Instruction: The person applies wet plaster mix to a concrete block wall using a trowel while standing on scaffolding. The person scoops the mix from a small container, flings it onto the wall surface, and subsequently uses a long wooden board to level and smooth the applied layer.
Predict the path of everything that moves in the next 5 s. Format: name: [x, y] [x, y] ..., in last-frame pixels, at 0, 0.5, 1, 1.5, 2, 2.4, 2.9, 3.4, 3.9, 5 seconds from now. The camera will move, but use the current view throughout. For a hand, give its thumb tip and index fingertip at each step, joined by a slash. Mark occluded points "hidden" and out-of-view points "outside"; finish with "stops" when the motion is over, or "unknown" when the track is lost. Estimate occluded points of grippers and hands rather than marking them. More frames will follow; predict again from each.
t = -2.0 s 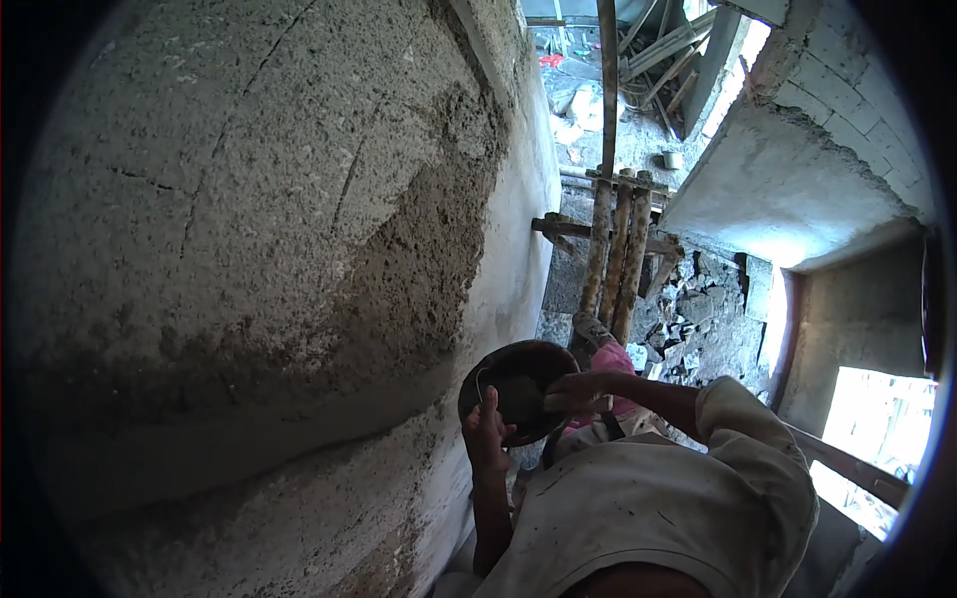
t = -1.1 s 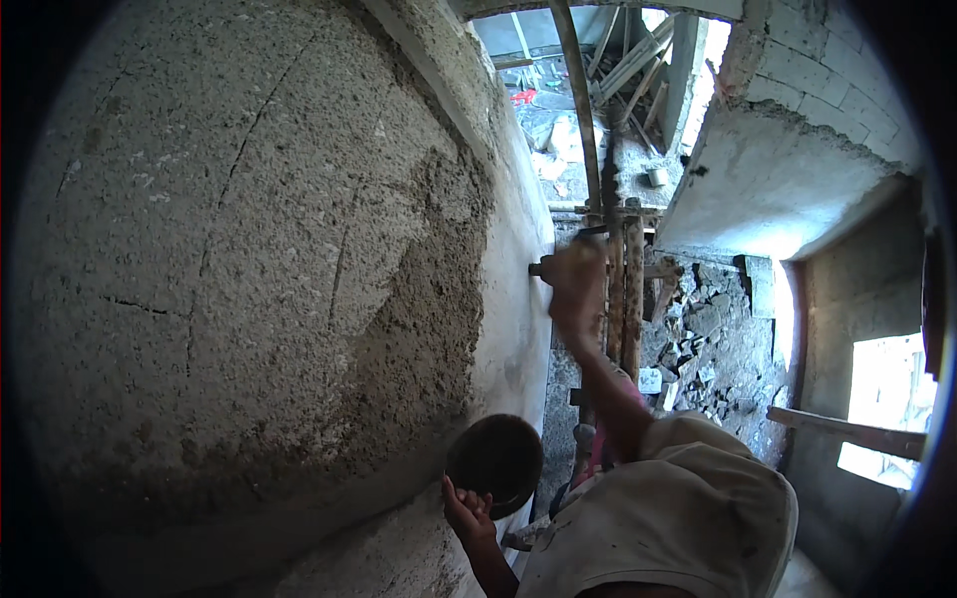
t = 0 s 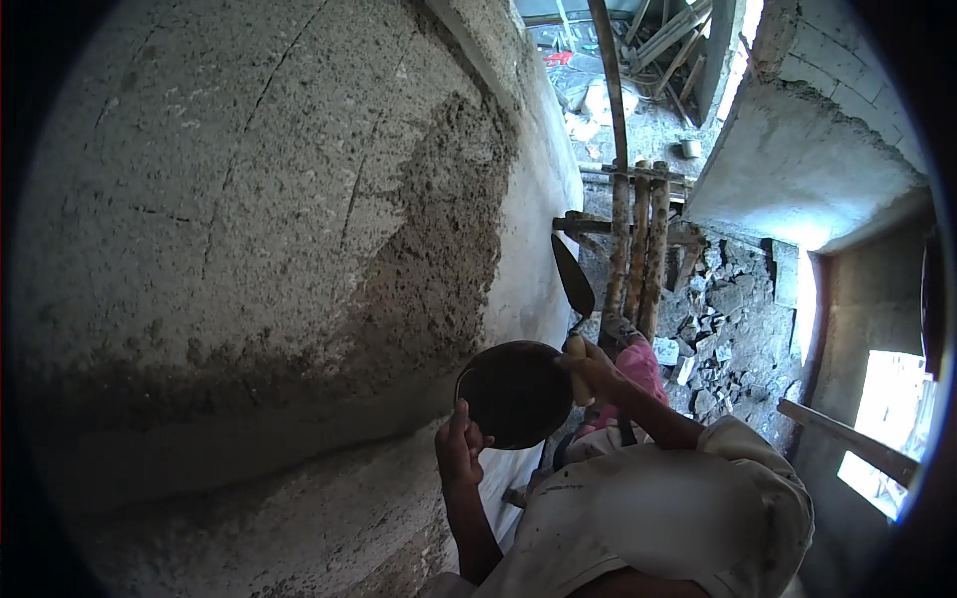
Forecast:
black mortar bucket: [514, 395] [529, 363] [568, 342] [545, 369] [516, 393] [539, 401] [538, 368] [531, 361] [505, 370] [516, 346]
wooden-handled trowel: [577, 299] [585, 257] [638, 239] [588, 260] [586, 346] [572, 397] [556, 386] [639, 179] [363, 76] [537, 352]
left hand: [458, 404]/[463, 434] [495, 400]/[496, 383] [532, 380]/[524, 373] [520, 418]/[510, 407] [495, 440]/[485, 430] [509, 447]/[500, 441] [510, 418]/[498, 406] [495, 412]/[475, 395] [511, 426]/[497, 412] [486, 398]/[468, 378]
right hand: [557, 361]/[561, 352] [573, 336]/[581, 316] [630, 298]/[635, 285] [593, 317]/[597, 307] [616, 377]/[617, 358] [587, 398]/[592, 393] [585, 402]/[594, 404] [628, 231]/[631, 231] [375, 132]/[377, 129] [572, 362]/[572, 378]

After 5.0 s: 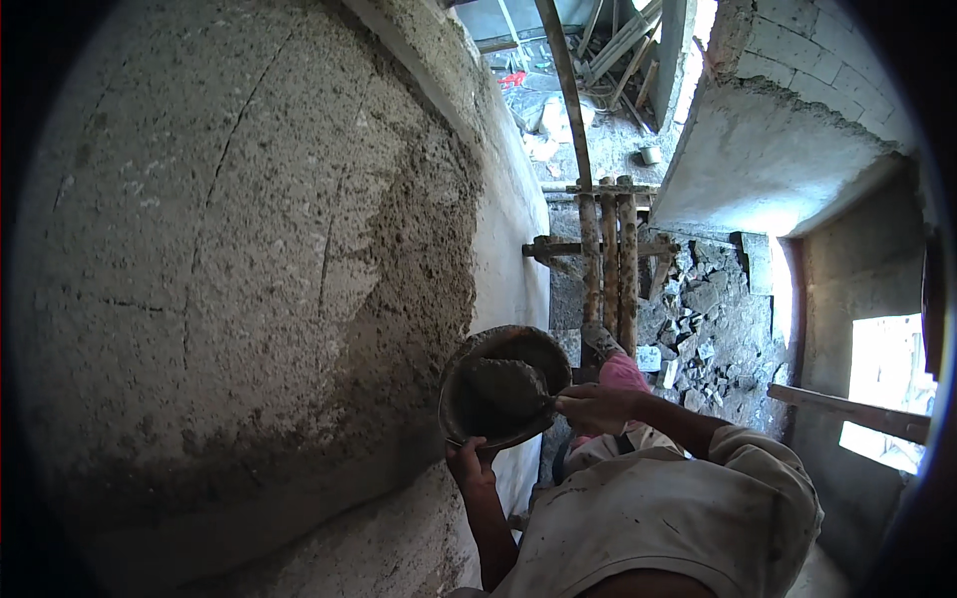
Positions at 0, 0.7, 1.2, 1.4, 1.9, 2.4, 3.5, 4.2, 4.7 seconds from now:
black mortar bucket: [504, 387] [497, 372] [503, 357] [513, 351] [513, 351] [522, 376] [501, 373] [509, 410] [500, 379]
wooden-handled trowel: [526, 395] [524, 325] [521, 274] [560, 306] [539, 361] [543, 327] [507, 274] [474, 145] [422, 80]
left hand: [481, 442]/[460, 424] [498, 433]/[486, 424] [498, 416]/[484, 402] [488, 408]/[467, 396] [493, 409]/[476, 399] [484, 418]/[463, 404] [500, 435]/[485, 426] [522, 471]/[505, 467] [518, 441]/[498, 439]
right hand: [562, 401]/[563, 415] [426, 165]/[431, 174] [570, 299]/[560, 284] [587, 323]/[588, 315] [570, 366]/[580, 370] [580, 341]/[572, 363] [530, 302]/[524, 293] [481, 147]/[477, 169] [436, 91]/[427, 108]

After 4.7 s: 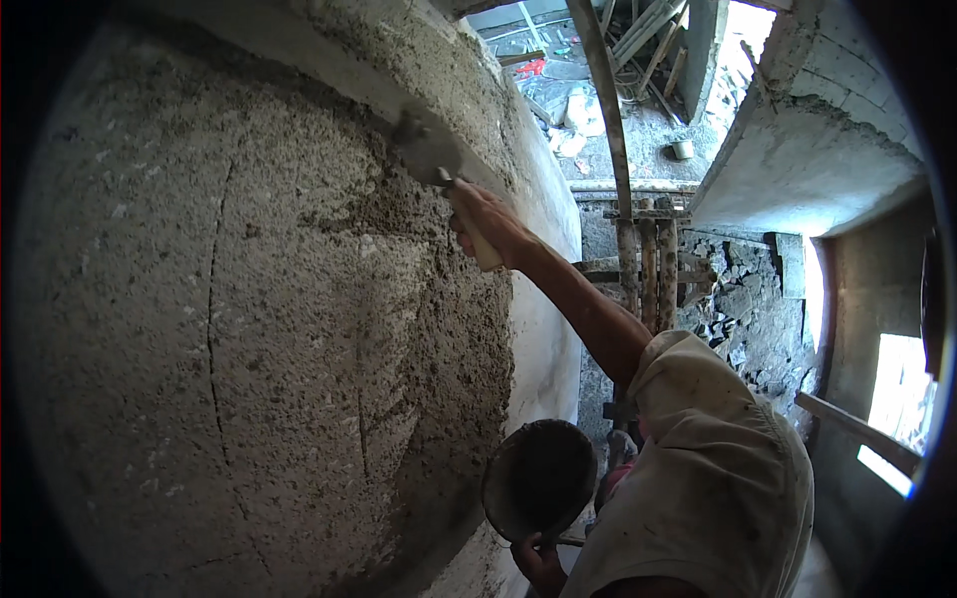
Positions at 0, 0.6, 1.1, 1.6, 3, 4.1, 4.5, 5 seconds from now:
black mortar bucket: [540, 480] [539, 492] [537, 510] [562, 516] [533, 513] [559, 522] [560, 524] [533, 505]
wooden-handled trowel: [440, 164] [719, 250] [542, 497] [596, 501] [753, 304] [588, 516] [581, 528] [571, 515]
left hand: [554, 535]/[536, 537] [528, 548]/[517, 544] [524, 558]/[513, 553] [539, 553]/[526, 549] [525, 553]/[516, 553] [535, 558]/[522, 547] [536, 557]/[524, 552] [517, 544]/[501, 529]
right hand: [460, 183]/[450, 202] [642, 284]/[666, 274] [592, 525]/[584, 510] [615, 504]/[617, 500] [659, 365]/[684, 340] [604, 525]/[612, 520] [606, 536]/[614, 537] [615, 539]/[605, 539]

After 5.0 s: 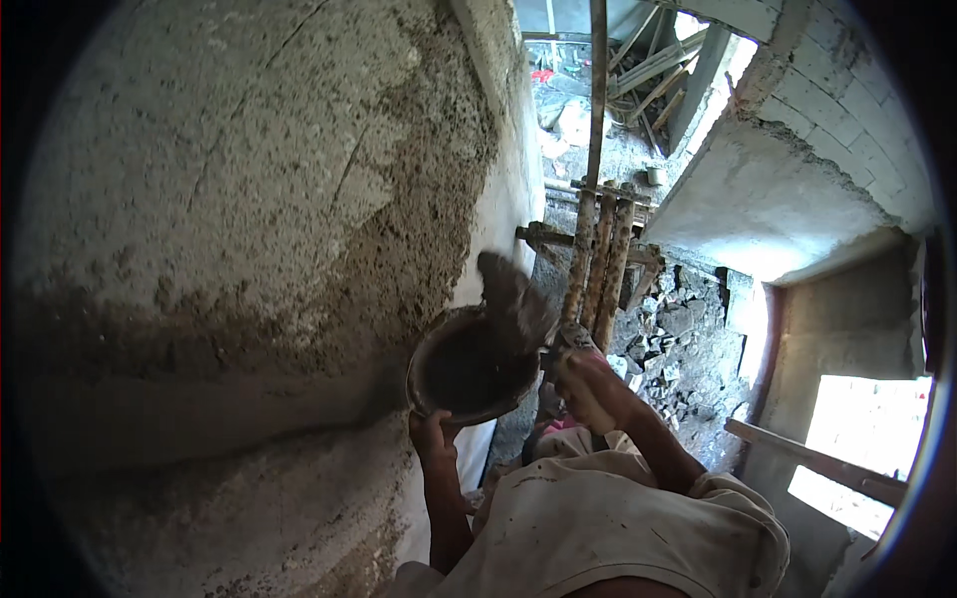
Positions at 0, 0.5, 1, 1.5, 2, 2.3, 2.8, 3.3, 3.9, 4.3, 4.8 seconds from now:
black mortar bucket: [471, 366] [464, 415] [470, 409] [499, 380] [497, 344] [474, 349] [476, 370] [479, 372] [492, 373] [474, 360] [466, 409]
wooden-handled trowel: [526, 318] [543, 154] [463, 349] [517, 395] [536, 331] [695, 118] [164, 267] [531, 342] [503, 395] [500, 369] [678, 182]
left hand: [447, 414]/[430, 398] [451, 466]/[430, 458] [461, 469]/[447, 461] [464, 426]/[449, 411] [463, 395]/[449, 381] [442, 403]/[427, 392] [458, 439]/[445, 426] [453, 424]/[438, 418] [460, 420]/[447, 410] [446, 409]/[428, 390] [441, 459]/[423, 445]
right hand: [576, 354]/[561, 367] [492, 176]/[519, 165] [515, 395]/[505, 371] [534, 408]/[544, 418] [582, 353]/[569, 370] [655, 182]/[662, 177] [249, 316]/[249, 287] [559, 369]/[559, 359] [540, 402]/[543, 408] [543, 388]/[536, 402] [582, 226]/[615, 219]

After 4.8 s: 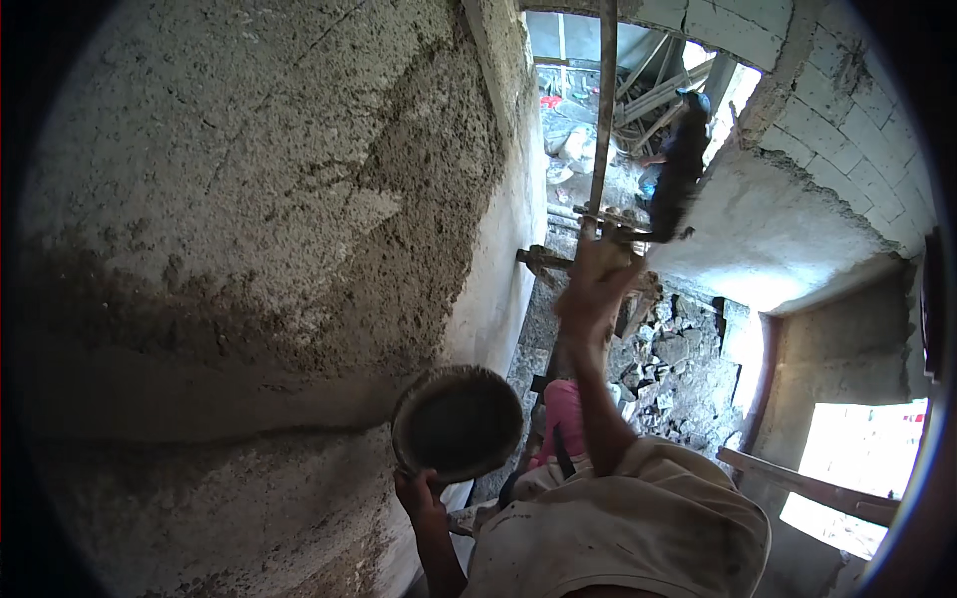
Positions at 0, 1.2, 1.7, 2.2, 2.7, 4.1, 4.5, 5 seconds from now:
black mortar bucket: [456, 423] [452, 454] [436, 477] [407, 501] [426, 506] [436, 498] [454, 512] [461, 508]
wooden-handled trowel: [671, 202] [483, 473] [436, 505] [693, 409] [249, 514] [470, 462] [491, 511] [477, 521]
left hand: [429, 471]/[411, 456] [418, 496]/[404, 486] [404, 519]/[393, 505] [390, 545]/[376, 536] [407, 568]/[387, 560] [405, 539]/[392, 525] [421, 540]/[409, 530] [425, 545]/[413, 528]
right hand: [578, 243]/[610, 238] [498, 487]/[496, 479] [470, 524]/[468, 531] [575, 437]/[613, 419] [290, 575]/[276, 541] [502, 495]/[497, 478] [514, 518]/[527, 519] [503, 540]/[509, 535]

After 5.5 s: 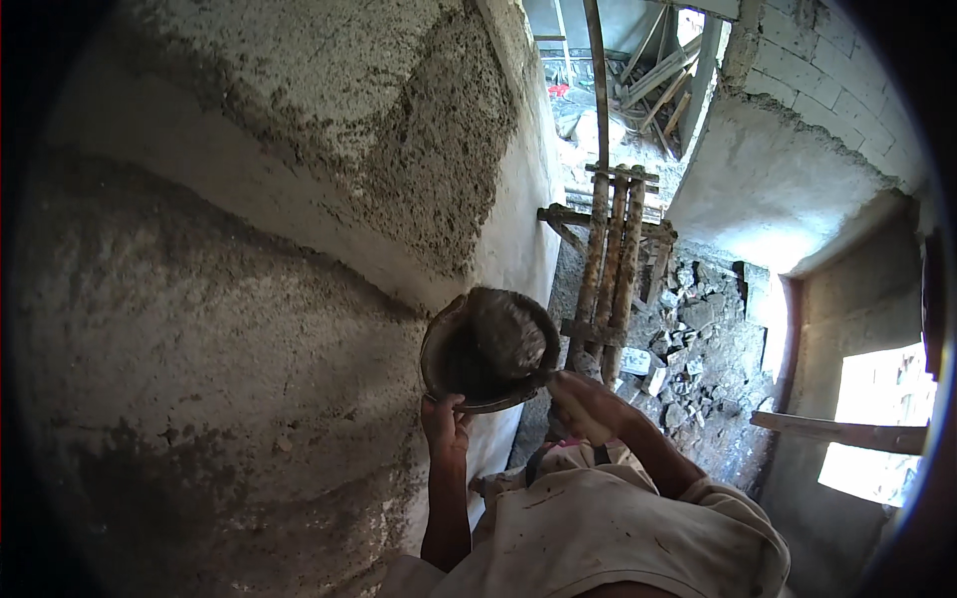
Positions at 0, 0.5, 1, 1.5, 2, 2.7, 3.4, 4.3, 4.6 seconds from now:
black mortar bucket: [487, 353] [456, 429] [460, 436] [446, 443] [441, 482] [456, 431] [460, 381] [489, 376] [502, 385]
wooden-handled trowel: [523, 348] [708, 167] [247, 425] [396, 265] [288, 236] [487, 213] [506, 373] [530, 391] [514, 411]
left hand: [459, 398]/[445, 386] [446, 480]/[432, 473] [462, 504]/[446, 501] [455, 493]/[437, 492] [459, 527]/[440, 524] [439, 483]/[421, 477] [428, 432]/[415, 417] [451, 420]/[431, 385] [462, 420]/[453, 400]
right hand: [563, 374]/[551, 394] [611, 208]/[634, 197] [322, 483]/[299, 437] [419, 298]/[409, 319] [290, 298]/[277, 305] [483, 221]/[504, 195] [530, 396]/[522, 379] [561, 382]/[570, 389] [557, 429]/[548, 424]

